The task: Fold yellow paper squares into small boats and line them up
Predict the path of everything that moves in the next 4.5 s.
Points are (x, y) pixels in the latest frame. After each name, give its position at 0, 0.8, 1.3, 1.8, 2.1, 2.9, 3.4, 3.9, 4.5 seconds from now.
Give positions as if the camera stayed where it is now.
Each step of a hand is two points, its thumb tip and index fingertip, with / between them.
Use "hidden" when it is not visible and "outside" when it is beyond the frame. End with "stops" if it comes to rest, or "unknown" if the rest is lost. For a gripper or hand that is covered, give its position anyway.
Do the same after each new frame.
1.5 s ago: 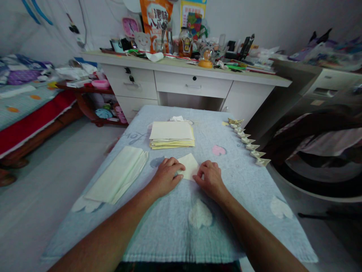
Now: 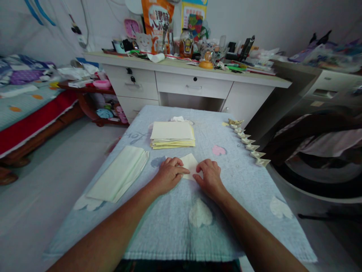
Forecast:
left hand: (181, 175)/(190, 174) (182, 175)/(190, 174) (181, 175)/(190, 174) (182, 172)/(183, 151) (182, 171)/(182, 154) (187, 170)/(179, 150) (176, 172)/(182, 152) (186, 179)/(195, 180) (193, 191)/(196, 191)
right hand: (195, 175)/(197, 172) (191, 176)/(198, 158) (206, 181)/(206, 156) (195, 181)/(199, 167) (197, 180)/(198, 163) (197, 168)/(198, 161) (200, 167)/(203, 158) (198, 168)/(201, 158) (200, 176)/(197, 176)

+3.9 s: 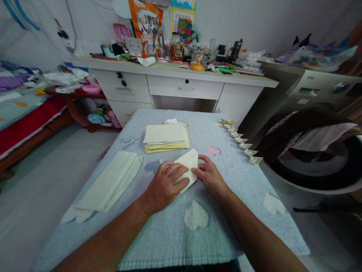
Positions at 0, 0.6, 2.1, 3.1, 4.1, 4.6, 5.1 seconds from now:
left hand: (180, 182)/(189, 182) (188, 193)/(191, 193) (187, 191)/(187, 193) (183, 179)/(180, 181) (182, 178)/(178, 181) (182, 179)/(181, 174) (183, 179)/(188, 175)
right hand: (192, 169)/(195, 159) (195, 177)/(192, 178) (195, 172)/(192, 166) (193, 180)/(195, 182) (191, 179)/(191, 178) stops

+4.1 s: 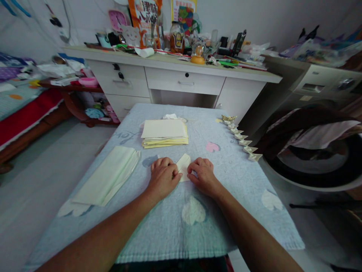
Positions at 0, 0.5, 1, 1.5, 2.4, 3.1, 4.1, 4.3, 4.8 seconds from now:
left hand: (180, 174)/(175, 177) (180, 175)/(179, 170) (181, 174)/(186, 171) (181, 174)/(186, 170) (180, 174)/(179, 169) (174, 181)/(174, 175) (169, 182)/(171, 175) (169, 182)/(171, 175) (175, 177)/(175, 163)

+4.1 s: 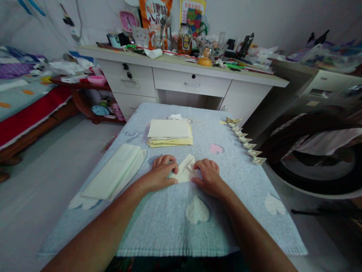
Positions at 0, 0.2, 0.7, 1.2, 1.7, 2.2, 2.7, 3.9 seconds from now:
pale yellow folded paper: (185, 170) (185, 170) (186, 169) (187, 169) (187, 167) (187, 167) (184, 169) (191, 175)
left hand: (174, 181)/(176, 175) (174, 181)/(176, 174) (180, 177)/(180, 162) (185, 174)/(184, 162) (184, 172)/(184, 151) (188, 171)/(187, 168) (188, 168)/(189, 165) (183, 165)/(185, 164)
right hand: (193, 179)/(194, 169) (197, 178)/(194, 171) (200, 178)/(195, 172) (197, 170)/(196, 167) (192, 172)/(195, 163) (192, 171)/(193, 172) (196, 164)/(197, 170) (195, 168)/(196, 159)

